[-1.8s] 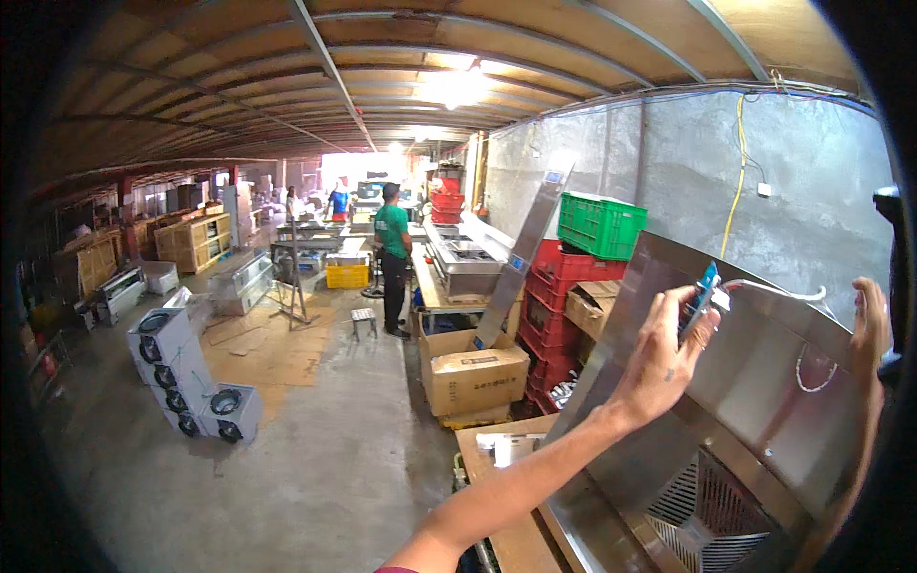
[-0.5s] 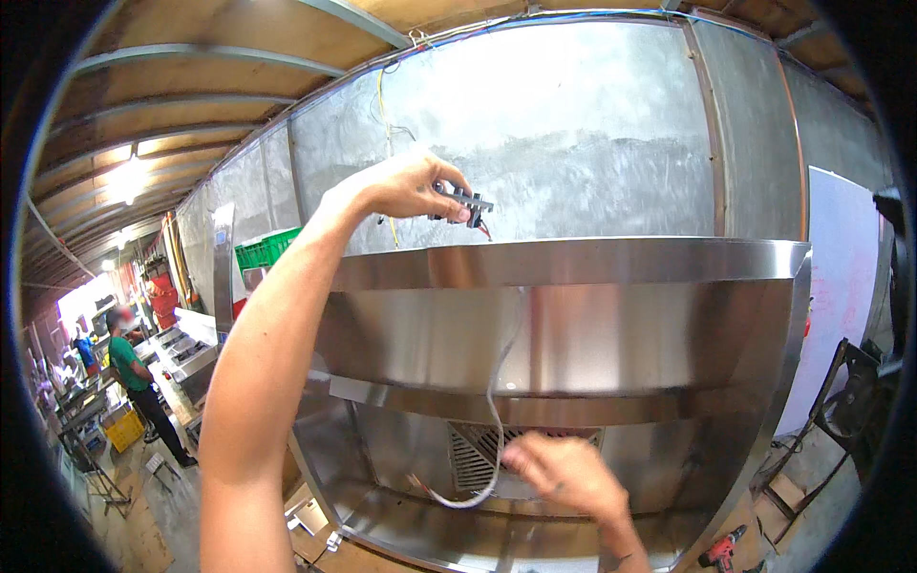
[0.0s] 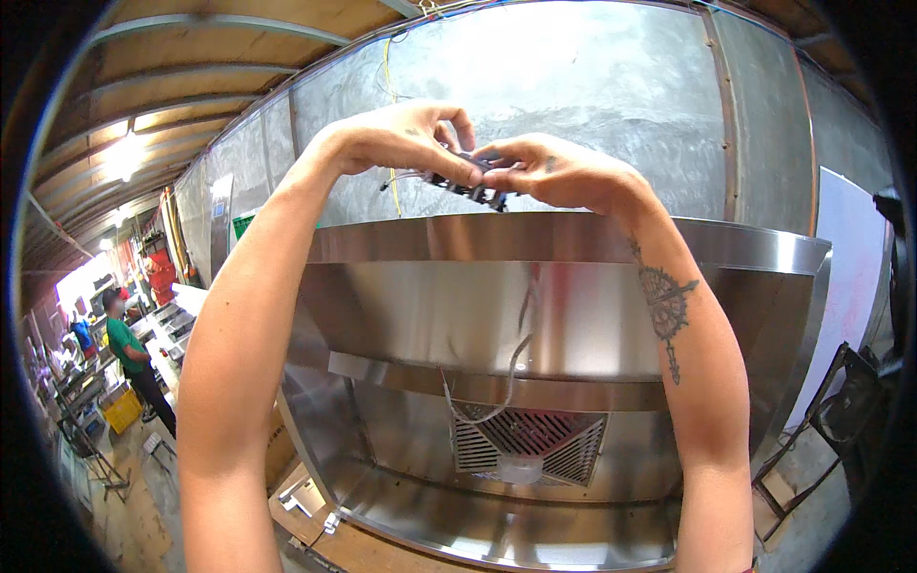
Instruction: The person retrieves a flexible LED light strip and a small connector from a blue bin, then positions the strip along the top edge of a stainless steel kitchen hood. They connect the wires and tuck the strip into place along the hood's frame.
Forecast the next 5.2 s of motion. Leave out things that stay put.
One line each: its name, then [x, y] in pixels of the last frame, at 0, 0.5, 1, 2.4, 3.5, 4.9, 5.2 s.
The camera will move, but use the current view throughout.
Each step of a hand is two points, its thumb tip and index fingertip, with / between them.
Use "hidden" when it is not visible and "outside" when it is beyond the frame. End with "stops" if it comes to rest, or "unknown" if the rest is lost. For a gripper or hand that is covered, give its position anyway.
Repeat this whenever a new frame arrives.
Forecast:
push-button switch panel: [470, 180] [509, 150] [522, 136] [498, 189] [498, 185] [503, 185] [512, 184]
grey-white electrical cable: [512, 380] [557, 380] [523, 357] [550, 393] [544, 396] [553, 394] [569, 396]
left hand: [480, 181]/[470, 148] [465, 190]/[472, 185] [492, 167]/[494, 173] [466, 191]/[477, 180] [460, 193]/[465, 181] [465, 192]/[467, 186] [468, 193]/[470, 187]
right hand: [476, 184]/[469, 166] [522, 149]/[512, 161] [535, 136]/[521, 147] [517, 193]/[512, 184] [514, 192]/[514, 178] [524, 180]/[525, 174] [530, 182]/[527, 172]

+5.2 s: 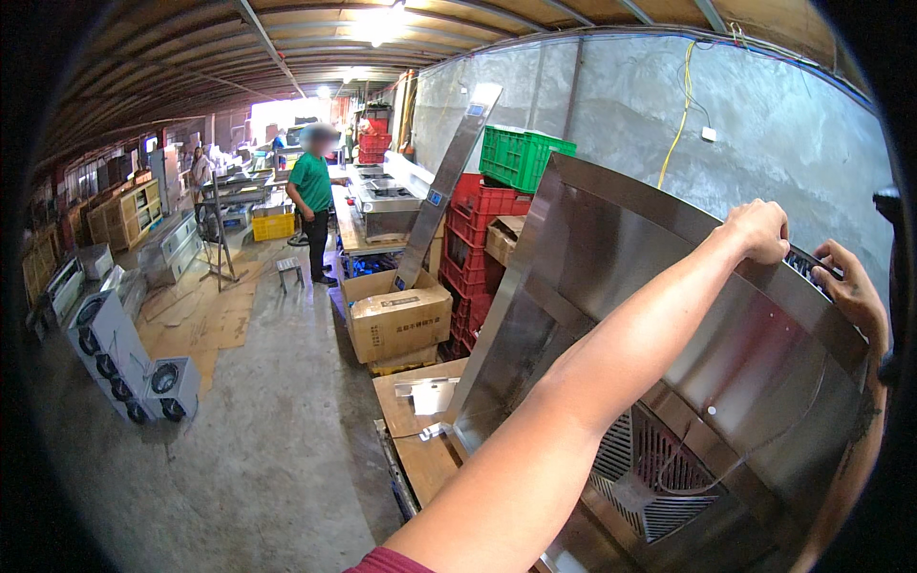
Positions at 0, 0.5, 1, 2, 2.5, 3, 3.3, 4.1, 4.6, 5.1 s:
grey-white electrical cable: [742, 458] [737, 449] [745, 451] [738, 435] [733, 445] stops
left hand: [779, 251]/[777, 244] [772, 248]/[772, 242] [776, 253]/[774, 248] [775, 250]/[767, 244] [772, 250]/[773, 247] [784, 256]/[771, 260] [786, 257]/[777, 257] [784, 254]/[765, 260] [785, 254]/[770, 262] [783, 254]/[760, 265]
right hand: [817, 273]/[817, 263] [812, 272]/[812, 260] [812, 277]/[814, 263] [804, 273]/[805, 267] [817, 284]/[810, 283] [827, 278]/[824, 298] [829, 277]/[833, 302] [822, 279]/[826, 283] [829, 280]/[835, 284] [826, 281]/[836, 289]

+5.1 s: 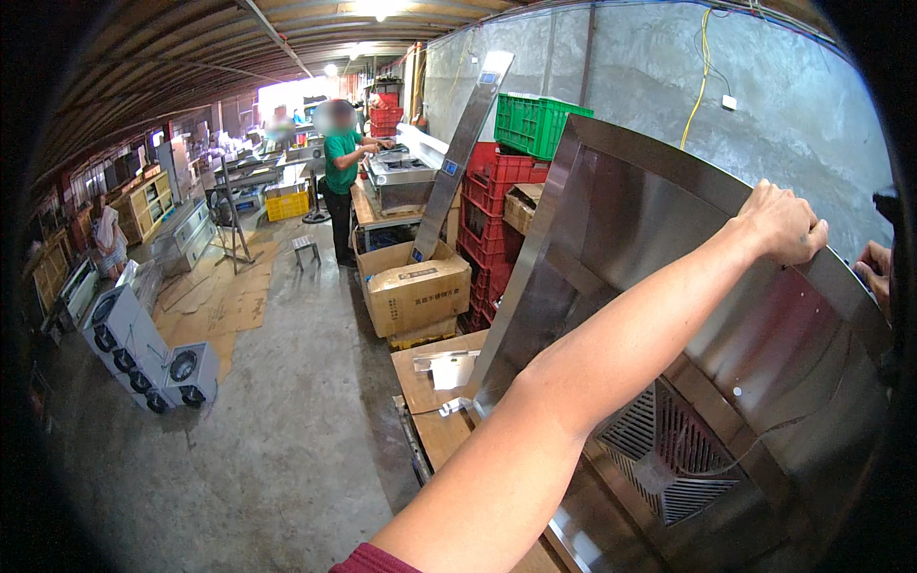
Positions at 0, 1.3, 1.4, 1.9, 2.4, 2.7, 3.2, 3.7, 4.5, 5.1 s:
grey-white electrical cable: [759, 437] [770, 432] [770, 432] [770, 432] [770, 432] [762, 442] [750, 456] [739, 468] [727, 456] [739, 463]
left hand: [819, 231]/[796, 241] [782, 257]/[789, 233] [776, 255]/[784, 233] [795, 280]/[806, 243] [783, 248]/[791, 229] [775, 295]/[796, 234] [560, 505]/[564, 490] [617, 473]/[636, 477] [567, 436]/[585, 436] [588, 443]/[601, 445]
right hand: [857, 265]/[867, 274] [846, 315]/[870, 314] [842, 311]/[864, 314] [853, 308]/[875, 317] [835, 303]/[859, 307] [804, 383]/[808, 347] [681, 472]/[690, 456] [637, 526]/[643, 501] [614, 527]/[616, 514] [619, 543]/[619, 524]

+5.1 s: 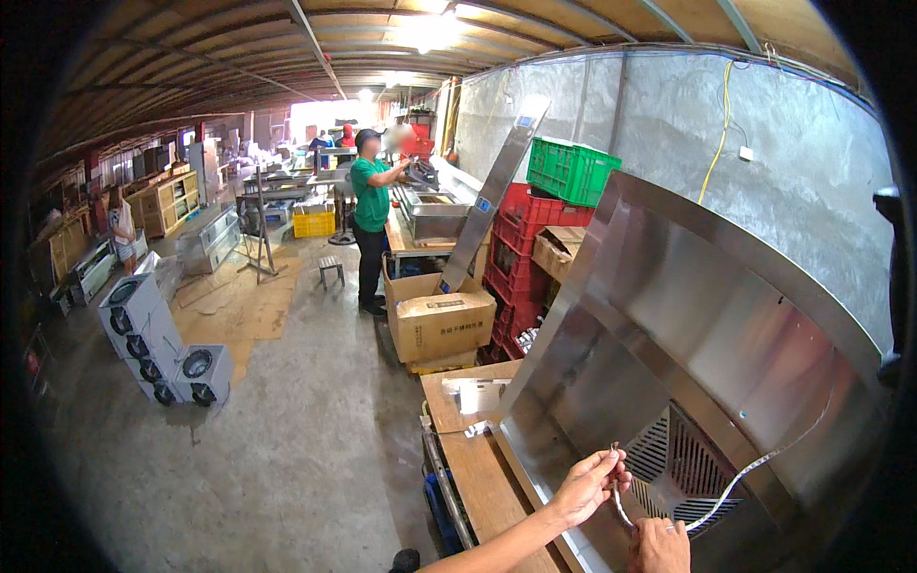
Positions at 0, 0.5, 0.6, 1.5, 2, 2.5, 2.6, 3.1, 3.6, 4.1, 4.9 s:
grey-white electrical cable: [744, 471] [748, 487] [749, 485] [773, 472] [759, 446] [757, 443] [755, 442] [762, 443] [773, 465] [785, 455] [792, 463]
left hand: [613, 454]/[624, 456] [668, 467]/[672, 465] [683, 463]/[685, 463] [717, 440]/[726, 431] [706, 438]/[714, 422] [704, 434]/[712, 418] [703, 433]/[711, 418] [692, 430]/[701, 416] [723, 435]/[721, 440] [731, 427]/[730, 435] [736, 429]/[734, 426]
right hand: [640, 540]/[640, 523] [658, 549]/[664, 540] [664, 540]/[670, 534] [709, 503]/[715, 497] [706, 496]/[704, 490] [700, 496]/[696, 491] [699, 496]/[695, 490] [689, 500]/[695, 491] [696, 503]/[705, 497] [720, 485]/[725, 485] [735, 459]/[742, 448]

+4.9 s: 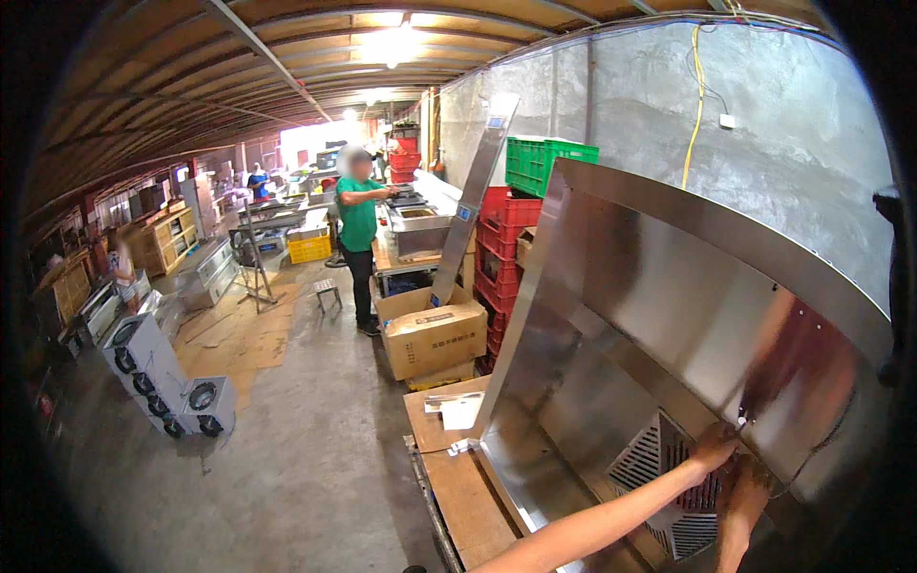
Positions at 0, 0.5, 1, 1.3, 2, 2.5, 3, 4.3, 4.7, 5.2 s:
grey-white electrical cable: [805, 461] [809, 448] [815, 447] [816, 451] [815, 457] [813, 459] [794, 390] [754, 410] stops
left hand: [735, 430]/[733, 425] [734, 435]/[731, 431] [742, 425]/[734, 434] [745, 437]/[737, 438] [748, 414]/[741, 429] [745, 424]/[743, 433] [733, 420]/[737, 425] [437, 507]/[439, 508] [424, 412]/[425, 414] [455, 463]/[453, 450]
right hand: [733, 467]/[741, 454] [729, 465]/[740, 455] [730, 465]/[748, 447] [737, 468]/[751, 451] [735, 450]/[749, 445] [748, 458]/[767, 436] [754, 436]/[756, 435] [625, 530]/[634, 525] [465, 541]/[470, 544] [430, 550]/[436, 556]

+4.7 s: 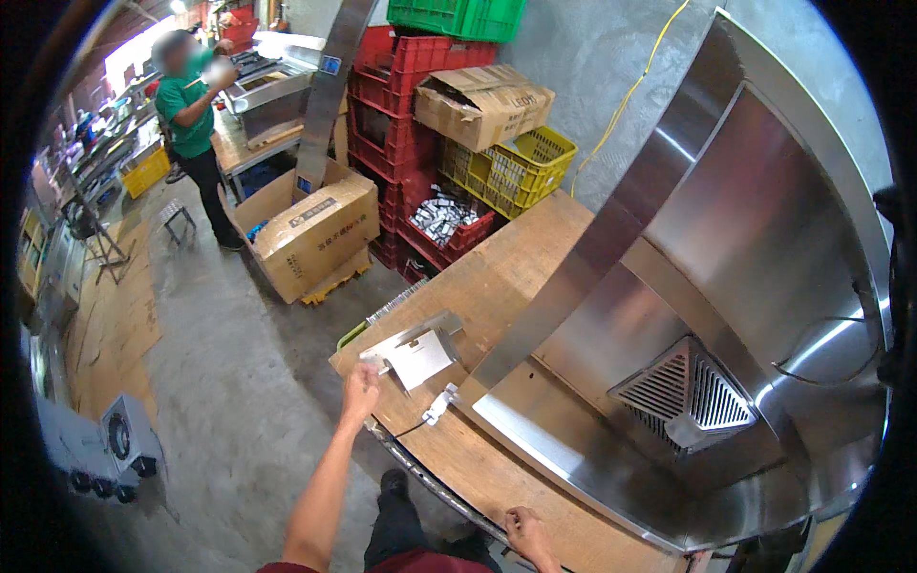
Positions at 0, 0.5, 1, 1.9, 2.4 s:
small white connector with black wire: [440, 404] [443, 398] [421, 381] [416, 374] [416, 374]
left hand: [375, 373]/[374, 373] [436, 420]/[426, 404] [411, 400]/[400, 387] outside outside
right hand: [508, 517]/[511, 513] [469, 533]/[474, 533] [470, 553]/[474, 553] outside outside

